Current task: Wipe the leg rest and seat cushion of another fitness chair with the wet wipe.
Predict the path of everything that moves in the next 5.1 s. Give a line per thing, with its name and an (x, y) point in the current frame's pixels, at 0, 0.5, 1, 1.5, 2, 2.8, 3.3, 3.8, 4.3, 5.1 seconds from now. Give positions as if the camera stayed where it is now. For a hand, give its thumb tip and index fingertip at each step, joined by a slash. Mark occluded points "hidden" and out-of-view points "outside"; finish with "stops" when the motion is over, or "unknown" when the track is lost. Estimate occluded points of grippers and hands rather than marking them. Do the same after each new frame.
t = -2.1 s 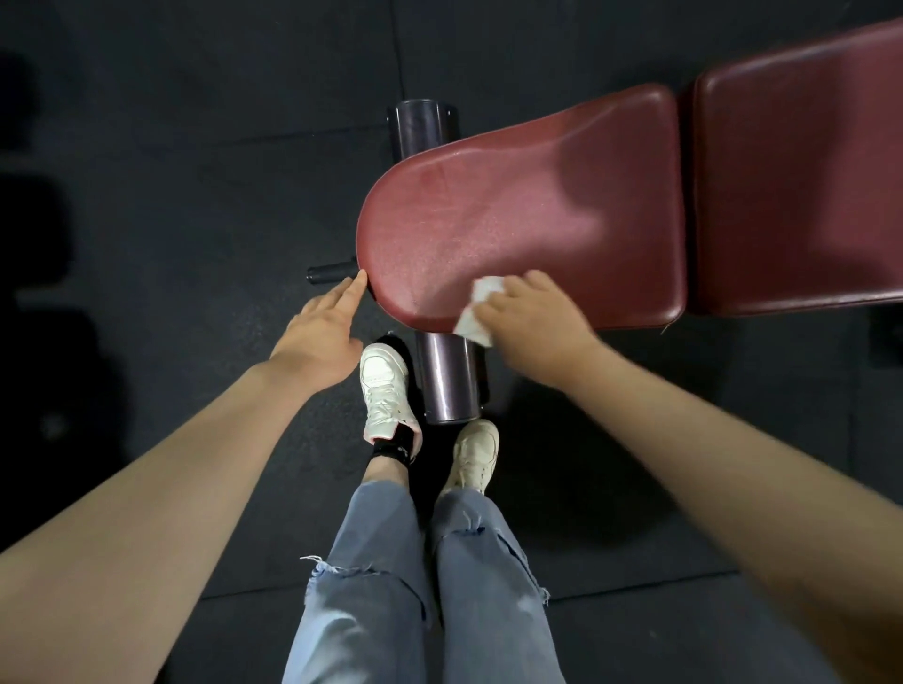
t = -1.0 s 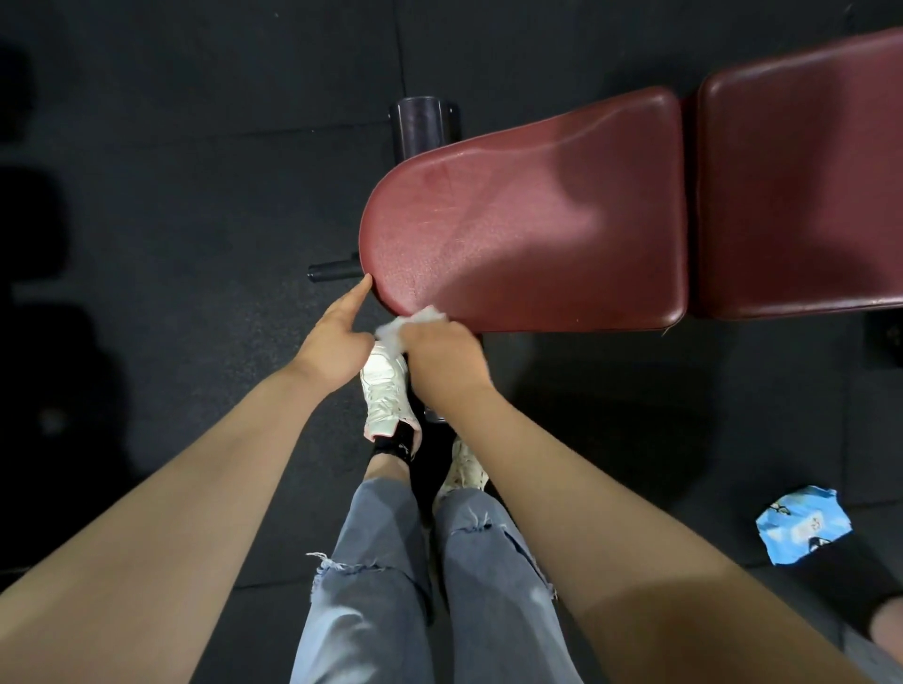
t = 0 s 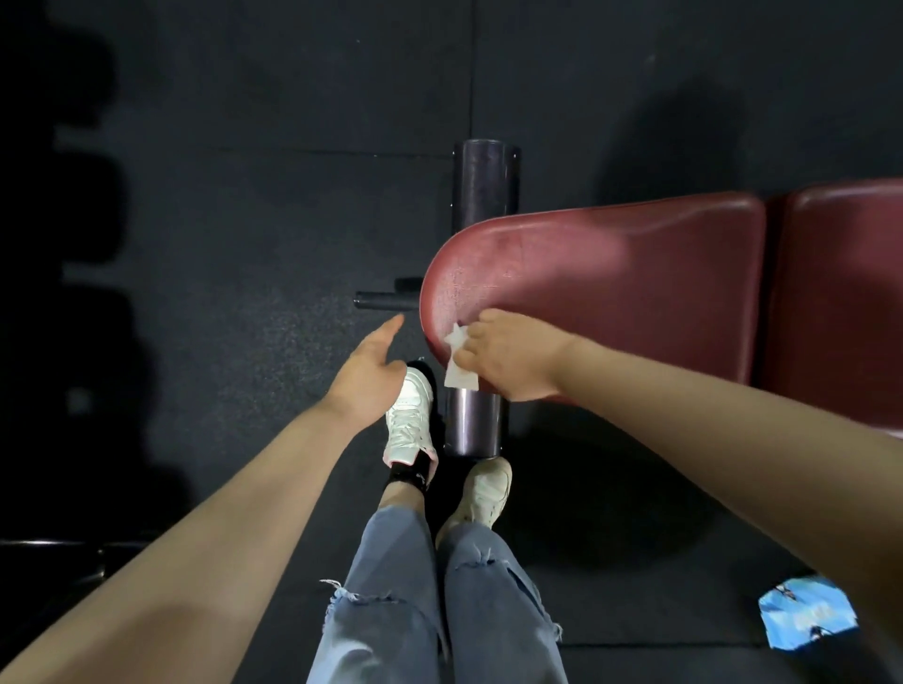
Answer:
crumpled white wet wipe: (460, 358) (487, 368) (525, 355) (569, 337) (583, 354) (671, 242) (673, 345) (705, 340) (730, 270) outside
left hand: (390, 365)/(398, 314) (422, 372)/(423, 311) (452, 375)/(463, 303) (471, 371)/(479, 301) (506, 374)/(522, 301) (535, 376)/(556, 309) (534, 379)/(553, 310) (538, 381)/(555, 312) (530, 382)/(547, 316) (710, 542)/(769, 425)
right hand: (496, 377)/(480, 373) (532, 379)/(513, 376) (569, 374)/(556, 362) (607, 367)/(597, 339) (609, 387)/(616, 370) (679, 245)/(697, 234) (693, 385)/(688, 365) (730, 355)/(729, 347) (754, 299)/(760, 273) outside

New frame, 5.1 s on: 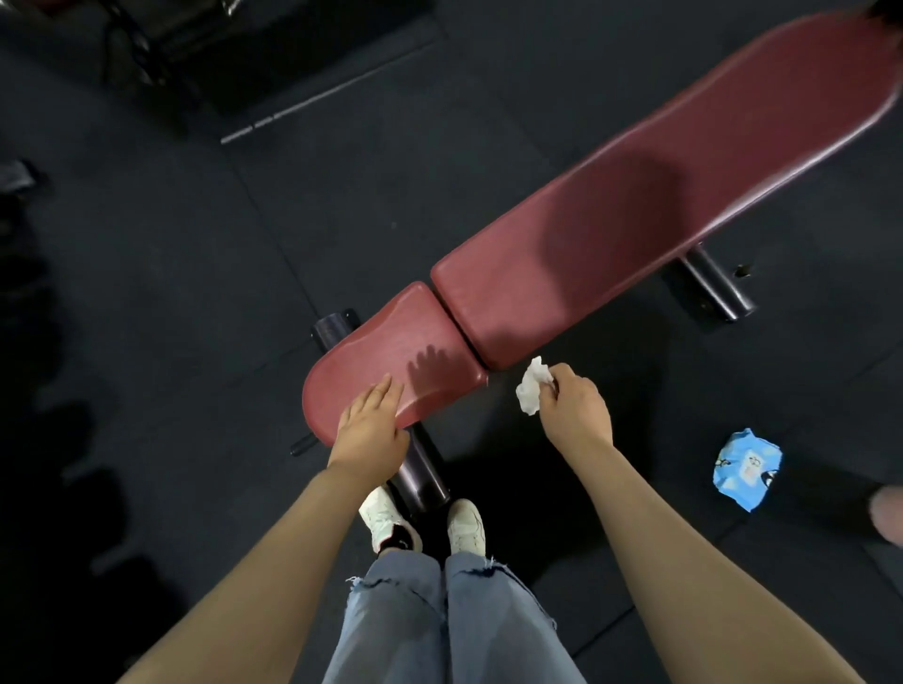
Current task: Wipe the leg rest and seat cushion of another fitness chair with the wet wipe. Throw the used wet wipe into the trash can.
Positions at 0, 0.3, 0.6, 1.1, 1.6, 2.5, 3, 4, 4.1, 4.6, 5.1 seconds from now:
crumpled white wet wipe: (533, 386) (610, 424) (713, 509) outside outside outside outside hidden hidden hidden hidden
left hand: (397, 424)/(393, 371) (428, 443)/(421, 393) (461, 441)/(459, 392) outside/(867, 599) outside outside outside outside outside (895, 477)/(873, 455) (794, 480)/(780, 465)
right hand: (551, 384)/(548, 383) (638, 427)/(631, 437) (748, 520)/(741, 537) outside outside outside outside outside outside outside (866, 494)/(863, 486)

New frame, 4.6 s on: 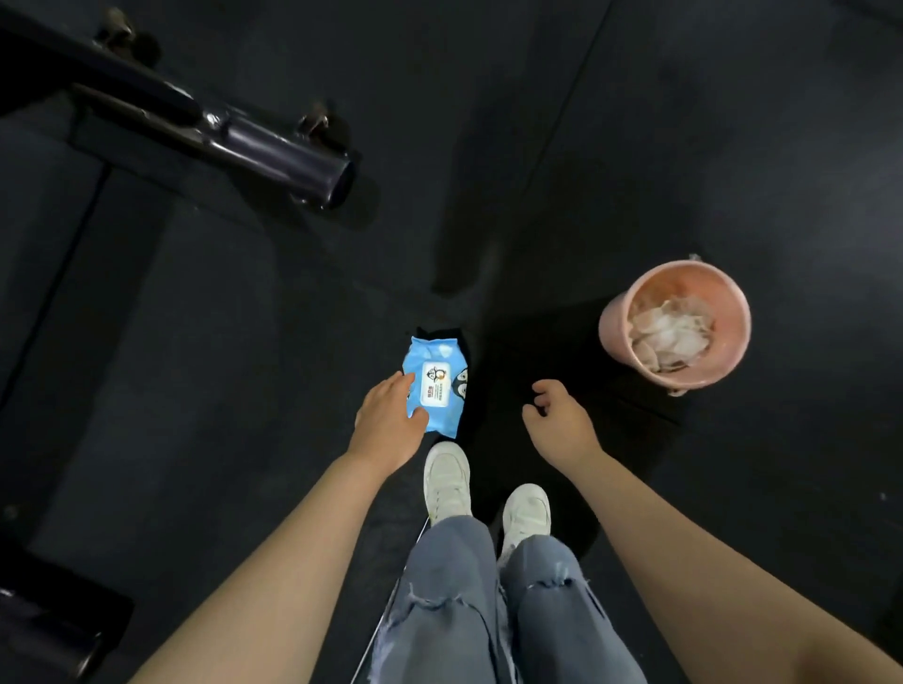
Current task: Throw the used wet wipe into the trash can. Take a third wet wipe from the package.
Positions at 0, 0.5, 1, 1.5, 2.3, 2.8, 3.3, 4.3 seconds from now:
blue wet wipe package: (436, 385) (436, 385) (435, 385) (442, 391) (684, 497) hidden hidden hidden
left hand: (419, 405)/(410, 373) (442, 400)/(439, 380) (445, 391)/(419, 374) (437, 382)/(431, 385) (655, 486)/(643, 463) unknown
right hand: (527, 406)/(537, 382) (498, 385)/(505, 367) (504, 372)/(510, 355) (509, 397)/(516, 377) (876, 549)/(824, 542) unknown

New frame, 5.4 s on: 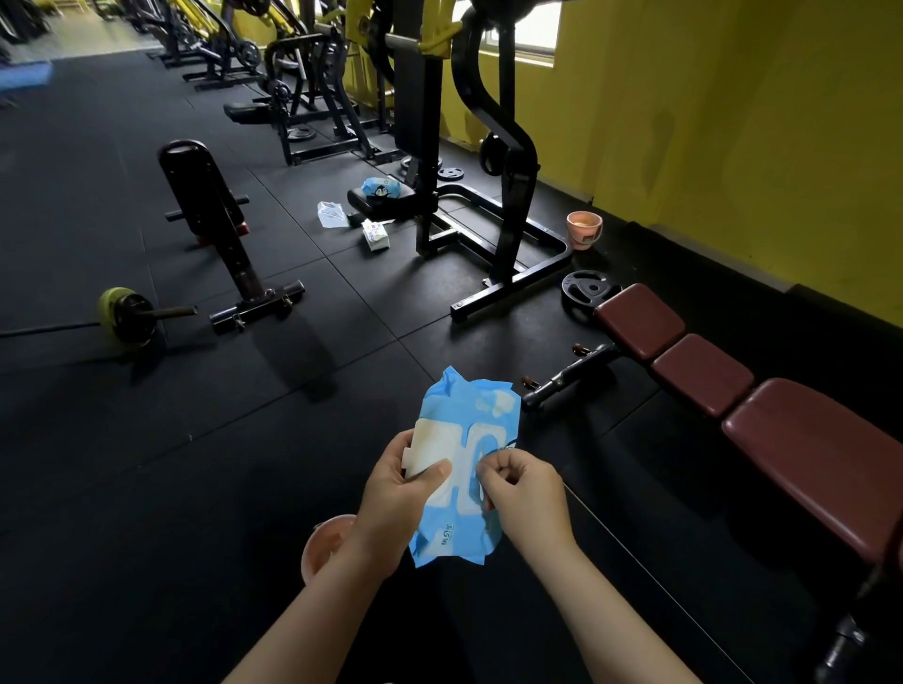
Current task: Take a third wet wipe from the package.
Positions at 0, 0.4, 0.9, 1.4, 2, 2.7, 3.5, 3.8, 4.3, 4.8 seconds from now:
blue wet wipe package: (460, 465) (469, 469) (471, 467) (474, 474) (427, 472) (456, 472) (473, 493) (470, 494) (460, 485) (460, 578)
folded white wet wipe: hidden hidden hidden hidden (540, 465) hidden hidden hidden (532, 489) (541, 484)
left hand: (448, 462)/(439, 440) (455, 464)/(445, 440) (459, 460)/(450, 438) (462, 454)/(450, 436) (410, 459)/(401, 444) (432, 453)/(422, 438) (466, 480)/(464, 454) (469, 491)/(439, 439) (444, 473)/(423, 431) (497, 487)/(500, 482)
right hand: (478, 461)/(480, 478) (487, 469)/(492, 485) (487, 467)/(492, 477) (497, 471)/(503, 496) (551, 448)/(559, 468) (460, 490)/(518, 424) (504, 442)/(495, 456) (483, 476)/(492, 459) (527, 463)/(534, 454) (546, 468)/(544, 465)

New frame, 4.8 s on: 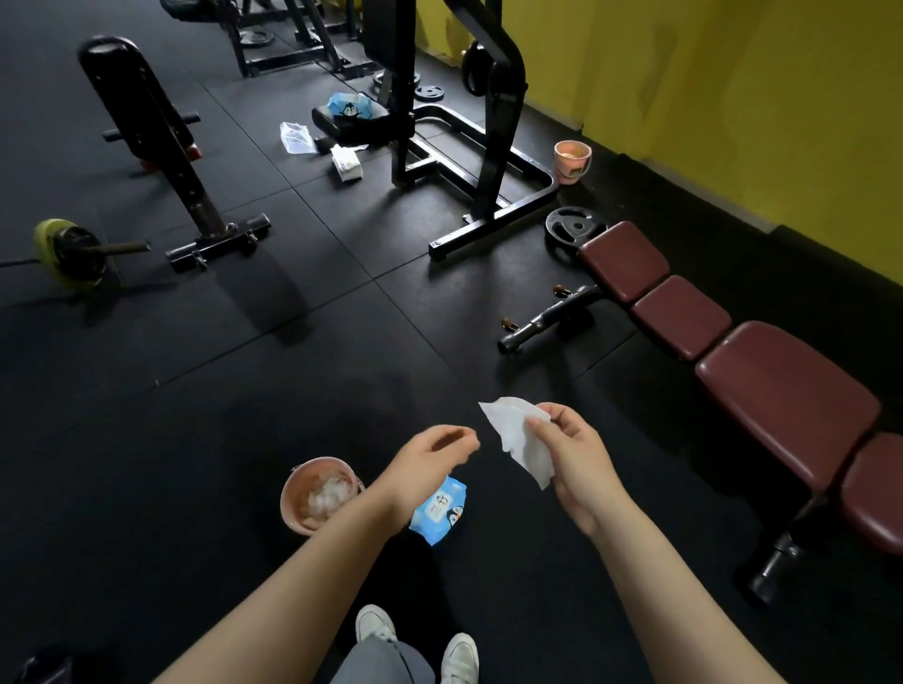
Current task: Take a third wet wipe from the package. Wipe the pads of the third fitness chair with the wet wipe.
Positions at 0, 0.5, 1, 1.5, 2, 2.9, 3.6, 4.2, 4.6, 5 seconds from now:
folded white wet wipe: (521, 436) (538, 411) (568, 321) (615, 275) (676, 231) (675, 180) (654, 212) (607, 229) (601, 254) (626, 241)
left hand: (474, 439)/(478, 433) (518, 389)/(523, 396) (556, 295)/(559, 302) (591, 241)/(596, 242) (648, 218)/(662, 212) (661, 177)/(668, 176) (596, 231)/(600, 232) (577, 231)/(583, 232) (590, 236)/(596, 236) (592, 235)/(603, 235)
right hand: (527, 420)/(525, 416) (547, 421)/(557, 431) (587, 312)/(562, 317) (661, 278)/(665, 274) (707, 238)/(703, 228) (673, 189)/(668, 188) (661, 214)/(656, 211) (621, 226)/(612, 225) (609, 259)/(597, 252) (631, 250)/(628, 240)

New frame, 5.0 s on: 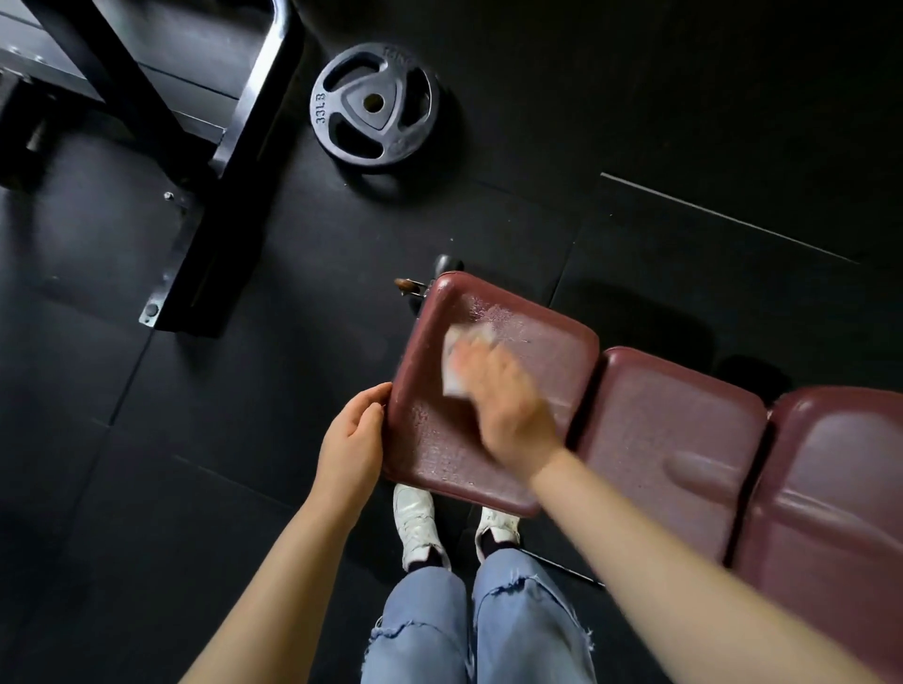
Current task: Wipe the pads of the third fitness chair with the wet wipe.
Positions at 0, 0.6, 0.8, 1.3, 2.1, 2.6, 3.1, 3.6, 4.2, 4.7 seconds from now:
folded white wet wipe: (463, 357) (455, 465) (473, 414) (480, 450) (507, 444) (567, 322) (552, 396) (540, 460) (386, 454) (418, 427)
left hand: (371, 406)/(399, 385) (395, 412)/(402, 373) (392, 409)/(401, 370) (395, 412)/(401, 371) (391, 414)/(400, 371) (389, 422)/(398, 371) (392, 424)/(399, 371) (383, 415)/(401, 372) (367, 420)/(404, 405) (372, 424)/(403, 397)
right hand: (485, 384)/(467, 349) (485, 474)/(456, 446) (510, 418)/(486, 387) (502, 465)/(484, 437) (519, 472)/(510, 461) (581, 336)/(582, 323) (564, 415)/(558, 398) (545, 486)/(538, 477) (410, 491)/(402, 468) (442, 461)/(435, 438)

